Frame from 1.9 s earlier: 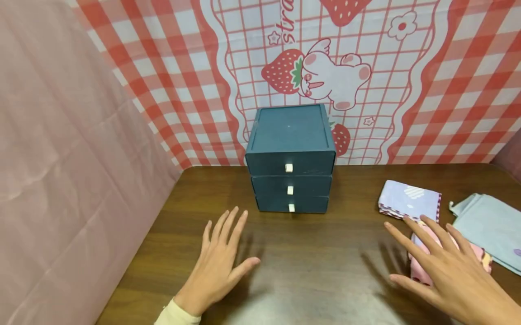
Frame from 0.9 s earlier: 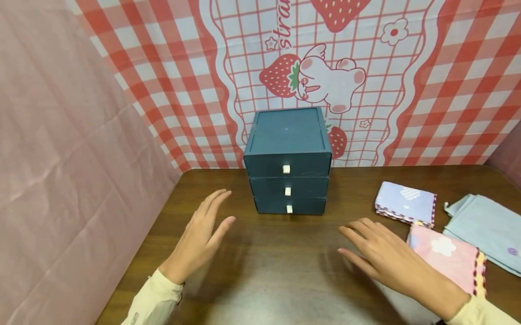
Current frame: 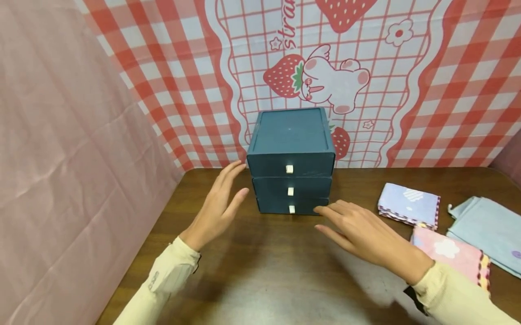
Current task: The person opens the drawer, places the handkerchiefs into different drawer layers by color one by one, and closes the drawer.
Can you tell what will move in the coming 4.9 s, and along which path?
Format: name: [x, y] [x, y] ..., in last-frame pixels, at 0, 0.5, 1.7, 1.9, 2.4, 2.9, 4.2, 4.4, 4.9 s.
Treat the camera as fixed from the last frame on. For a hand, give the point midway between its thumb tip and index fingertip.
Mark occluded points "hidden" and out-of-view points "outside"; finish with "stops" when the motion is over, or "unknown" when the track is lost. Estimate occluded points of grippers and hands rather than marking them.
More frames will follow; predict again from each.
teal drawer with white pull tab: [291, 165] [291, 165] [291, 165] [291, 164] [292, 163] [292, 164] [291, 176] [291, 179] [291, 187]
left hand: [252, 177] [256, 160] [260, 149] stops
right hand: [320, 219] [304, 201] [293, 175] [288, 174] [288, 173] [288, 173] [288, 187] [288, 190] [289, 200]

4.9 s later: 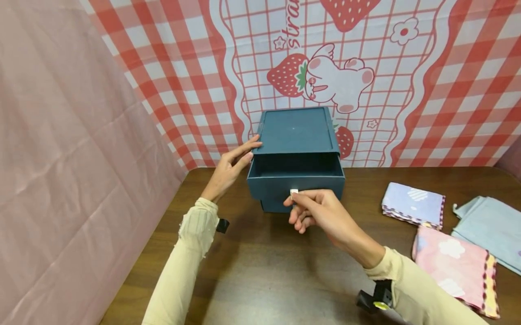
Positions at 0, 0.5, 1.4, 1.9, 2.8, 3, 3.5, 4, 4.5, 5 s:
teal drawer with white pull tab: [296, 186] [296, 198] [297, 217] [298, 231] stops
right hand: [293, 199] [293, 212] [293, 232] [294, 247] [294, 255] [303, 264] [367, 258] [437, 231] [440, 230] [443, 237]

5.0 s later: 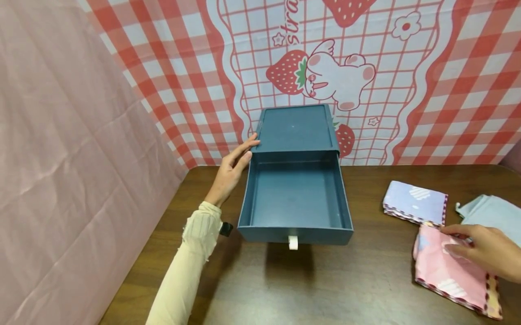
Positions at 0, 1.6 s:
pink patterned handkerchief: [456, 268] [447, 275]
right hand: [446, 237] [457, 244]

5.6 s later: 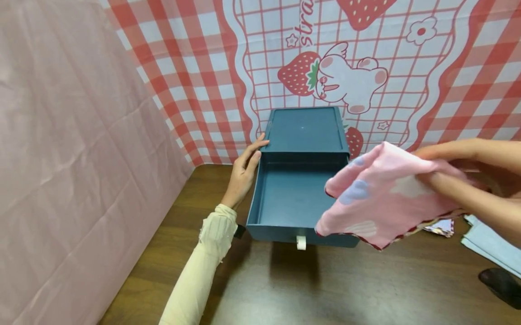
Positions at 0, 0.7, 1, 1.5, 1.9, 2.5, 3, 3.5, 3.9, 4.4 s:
pink patterned handkerchief: hidden hidden [322, 186] [310, 196] [303, 196] [300, 198] [300, 198] [301, 190] stops

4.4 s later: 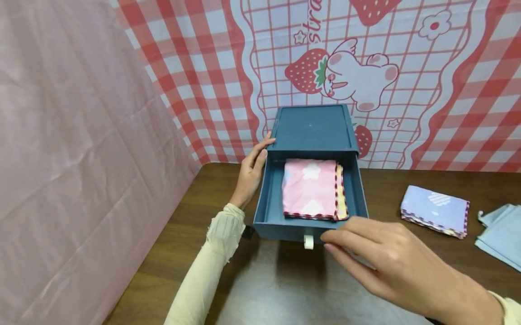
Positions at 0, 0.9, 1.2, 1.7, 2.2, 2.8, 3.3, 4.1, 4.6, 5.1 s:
teal drawer with white pull tab: [311, 233] [311, 233] [311, 233] [312, 226] [312, 208] [312, 194] [310, 181] [311, 167] [311, 161] [311, 161]
right hand: [327, 249] [310, 265] [306, 249] [309, 244] [308, 226] [308, 210] [307, 195] [307, 180] [307, 173] [306, 172]

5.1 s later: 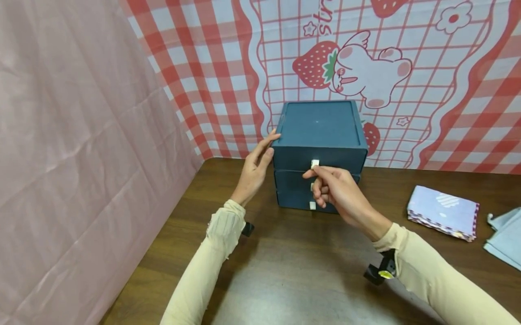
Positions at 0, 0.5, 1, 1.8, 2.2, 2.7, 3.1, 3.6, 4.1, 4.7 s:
teal drawer with white pull tab: [309, 183] [309, 183] [309, 183] [309, 183] [319, 183] [320, 184] [319, 184] [319, 189] [320, 197] [320, 203]
left hand: [280, 145] [282, 145] [285, 150] [285, 167] [285, 167] [285, 167] [284, 167] [284, 168] [281, 160] [283, 155]
right hand: [313, 170] [327, 190] [351, 202] [318, 195] [316, 190] [317, 192] [317, 193] [317, 198] [317, 208] [319, 215]

